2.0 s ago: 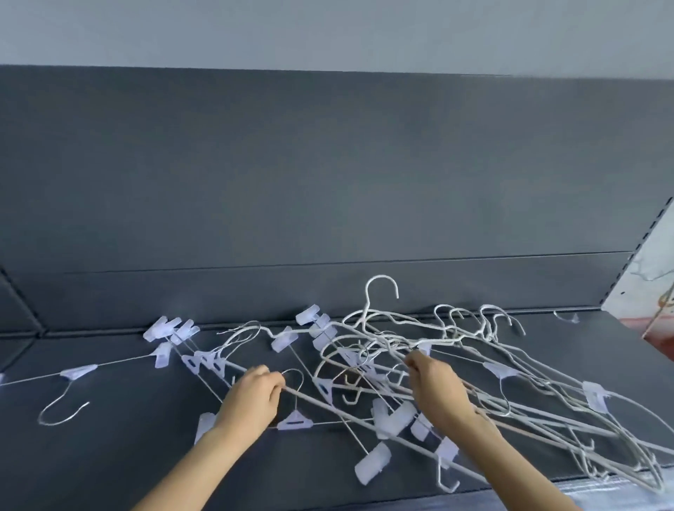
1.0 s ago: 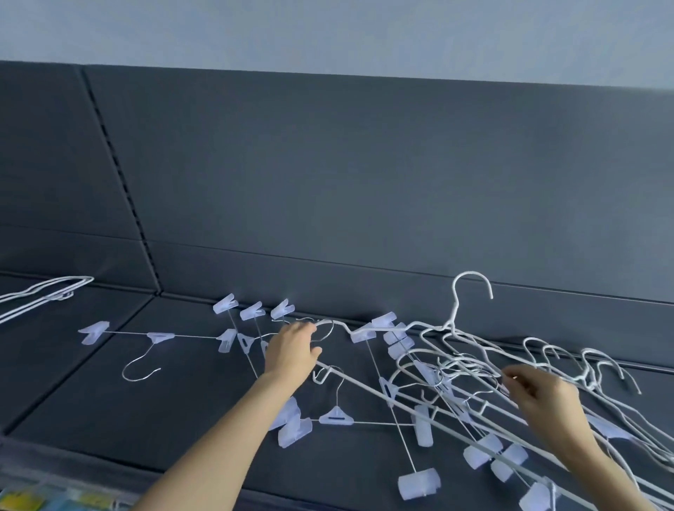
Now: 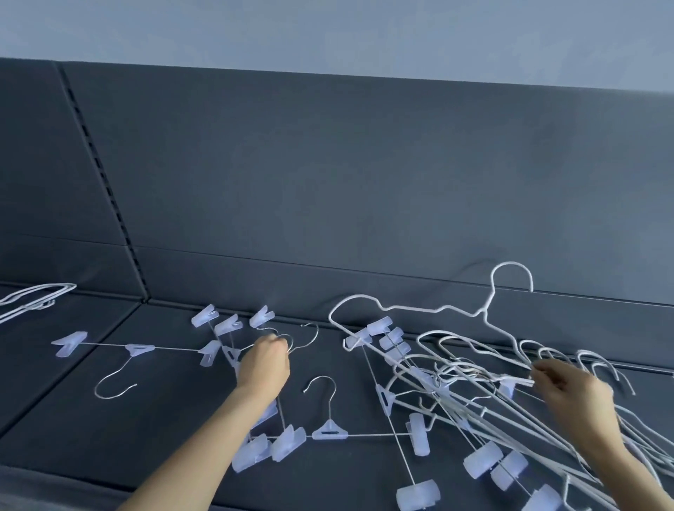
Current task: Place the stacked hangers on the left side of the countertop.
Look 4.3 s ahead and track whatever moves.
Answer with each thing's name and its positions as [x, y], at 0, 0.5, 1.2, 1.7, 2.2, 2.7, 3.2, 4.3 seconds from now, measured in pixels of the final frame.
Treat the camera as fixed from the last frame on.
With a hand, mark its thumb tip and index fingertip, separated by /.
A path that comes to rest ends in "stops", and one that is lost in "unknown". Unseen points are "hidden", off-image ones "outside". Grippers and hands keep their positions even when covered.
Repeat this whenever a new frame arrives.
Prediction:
white wire hanger: [474, 363] [474, 368] [354, 379] [36, 353] outside outside outside hidden
left hand: [277, 347]/[279, 354] [375, 338]/[373, 311] [321, 456]/[304, 339] outside outside outside [103, 356]/[117, 337] [499, 399]/[498, 386]
right hand: [536, 375]/[529, 372] [554, 388]/[548, 389] [433, 360]/[427, 365] [177, 349]/[171, 346] [61, 355]/[66, 341] [64, 352]/[66, 340] [162, 355]/[172, 346] [618, 459]/[609, 437]

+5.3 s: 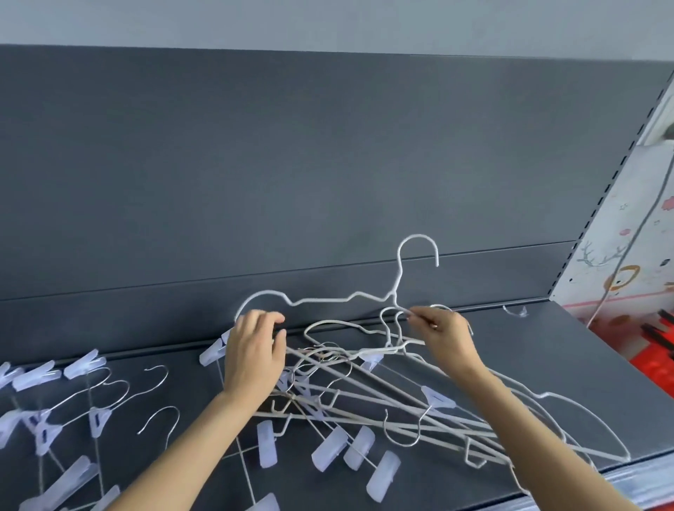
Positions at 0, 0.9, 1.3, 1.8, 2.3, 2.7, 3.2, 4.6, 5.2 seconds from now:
pair of white wire hangers: [384, 353] [364, 387] [364, 381] [374, 367] [364, 369] [359, 365] [362, 364] [379, 393] [378, 389]
metal clip hanger: [437, 398] [442, 412] [453, 422] [451, 382] [445, 383] [447, 387] [450, 388] [283, 353] [147, 435]
left hand: [278, 332]/[279, 324] [314, 341]/[323, 343] [310, 332]/[319, 332] [321, 323]/[332, 336] [319, 333]/[312, 296] [384, 419]/[384, 417] [386, 409]/[383, 417] [262, 365]/[261, 388] [168, 377]/[179, 364]
right hand: [411, 315]/[404, 321] [445, 401]/[445, 410] [467, 415]/[461, 431] [475, 380]/[456, 388] [462, 366]/[456, 366] [498, 407]/[509, 387] [526, 460]/[523, 443] [349, 384]/[339, 393] [411, 370]/[418, 353]

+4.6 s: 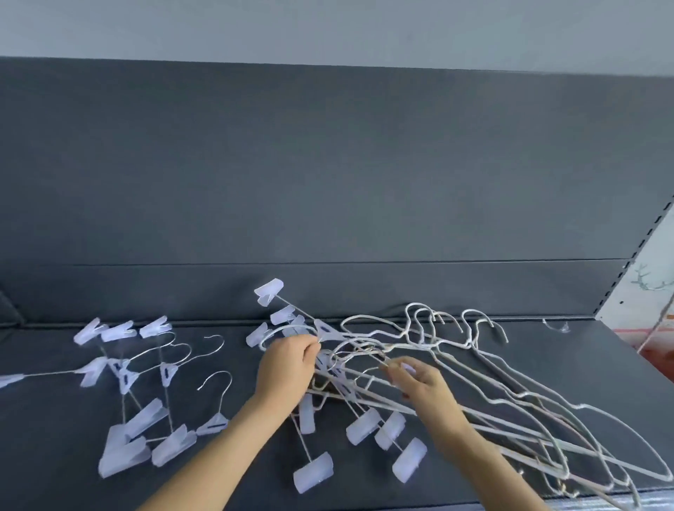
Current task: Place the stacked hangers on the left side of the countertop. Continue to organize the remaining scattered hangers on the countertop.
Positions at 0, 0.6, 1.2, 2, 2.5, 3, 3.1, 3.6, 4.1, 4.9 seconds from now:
pair of white wire hangers: [411, 385] [409, 381] [417, 360] [409, 359] [406, 363] [438, 303] [446, 298] [457, 296] [464, 298] [493, 301]
beige wire hanger: hidden hidden hidden [409, 364] [411, 369] [427, 324] [430, 314] [440, 312] [448, 314] [475, 323]
metal clip hanger: [329, 332] [204, 391] [202, 378] stops
metal clip hanger: hidden hidden hidden hidden hidden [317, 359] [317, 359] [332, 358] [297, 360] [258, 371]
left hand: [308, 341]/[306, 361] [226, 344]/[234, 335] [340, 318]/[335, 329] [328, 314]/[327, 325] [306, 327]/[313, 325] [271, 326]/[273, 311] [287, 334]/[293, 327] [332, 340]/[332, 353] [308, 335]/[312, 337] [288, 331]/[293, 326]
right hand: [387, 365]/[376, 373] [443, 366]/[451, 352] [471, 353]/[475, 363] [462, 367]/[491, 336] [479, 352]/[490, 348] [483, 314]/[494, 329] [484, 315]/[491, 327] [495, 319]/[496, 325] [512, 312]/[508, 302] [555, 312]/[547, 311]

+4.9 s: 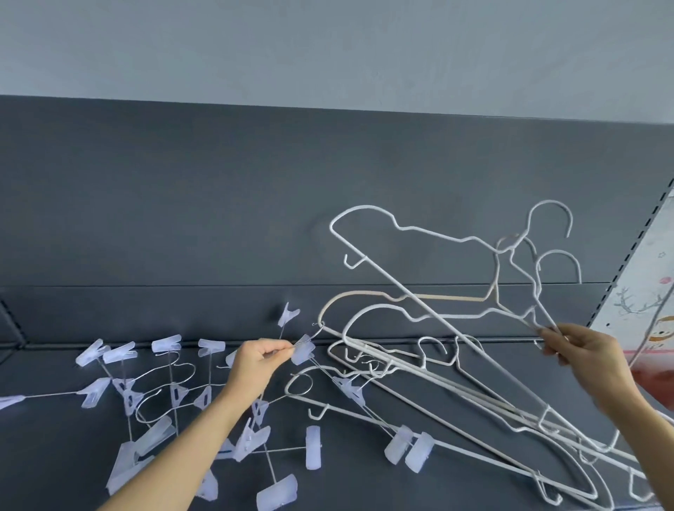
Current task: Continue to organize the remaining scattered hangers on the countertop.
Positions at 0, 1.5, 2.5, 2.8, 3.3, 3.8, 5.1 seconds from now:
pair of white wire hangers: [484, 321] [117, 370] outside outside outside outside outside
beige wire hanger: [469, 342] [120, 405] outside outside outside outside outside
left hand: [291, 351]/[297, 345] outside outside outside outside outside outside
right hand: [542, 332]/[534, 331] [188, 346]/[197, 367] outside outside outside outside outside

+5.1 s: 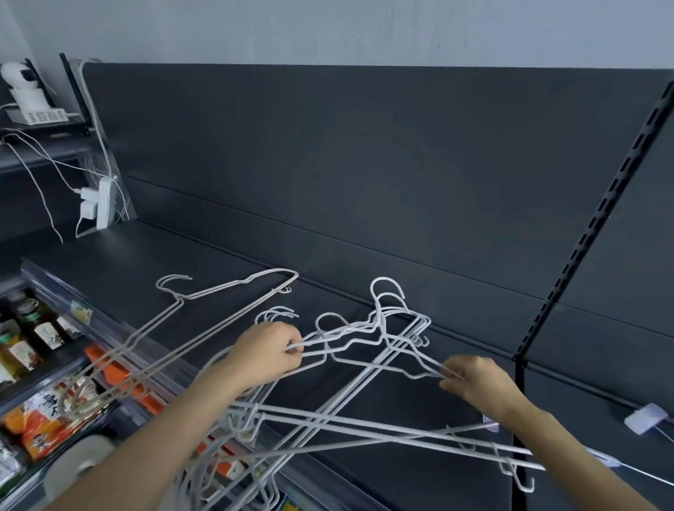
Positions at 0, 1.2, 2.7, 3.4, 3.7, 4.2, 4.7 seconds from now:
pair of white wire hangers: [369, 374] [416, 276] [290, 351] [313, 370] [305, 369] [331, 366] hidden
beige wire hanger: [332, 400] [334, 379] [195, 317] [195, 317] [195, 317] [195, 317] hidden
metal clip hanger: [602, 458] [602, 458] [602, 458] [503, 392] [591, 434] [630, 463] [630, 463]
left hand: [298, 351]/[298, 353] [289, 341]/[292, 343] [226, 345]/[217, 360] [263, 379]/[247, 371] [366, 376]/[357, 347] [557, 475]/[549, 434] outside
right hand: [438, 382]/[446, 386] [472, 294]/[478, 317] [393, 311]/[388, 293] [492, 389]/[494, 393] [585, 442]/[570, 441] outside outside

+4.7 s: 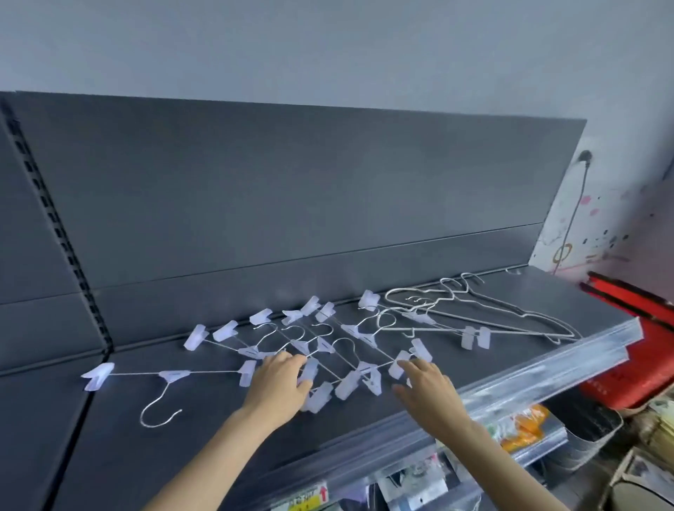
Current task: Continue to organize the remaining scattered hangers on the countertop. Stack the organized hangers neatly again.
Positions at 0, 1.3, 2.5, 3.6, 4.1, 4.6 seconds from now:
white and beige hanger pair: [469, 311] [444, 339] [465, 300] [494, 283] [497, 283] [487, 284]
metal clip hanger: [419, 316] [431, 312] [418, 293] [413, 299] [418, 297] [428, 296]
left hand: [308, 370]/[306, 348] [423, 303]/[428, 309] [379, 302]/[387, 306] [390, 301]/[391, 308] [399, 292]/[403, 297] [410, 290]/[411, 294]
right hand: [395, 379]/[396, 358] [496, 311]/[495, 308] [522, 270]/[518, 272] [550, 259]/[544, 249] [554, 258]/[547, 247] [546, 255]/[535, 249]

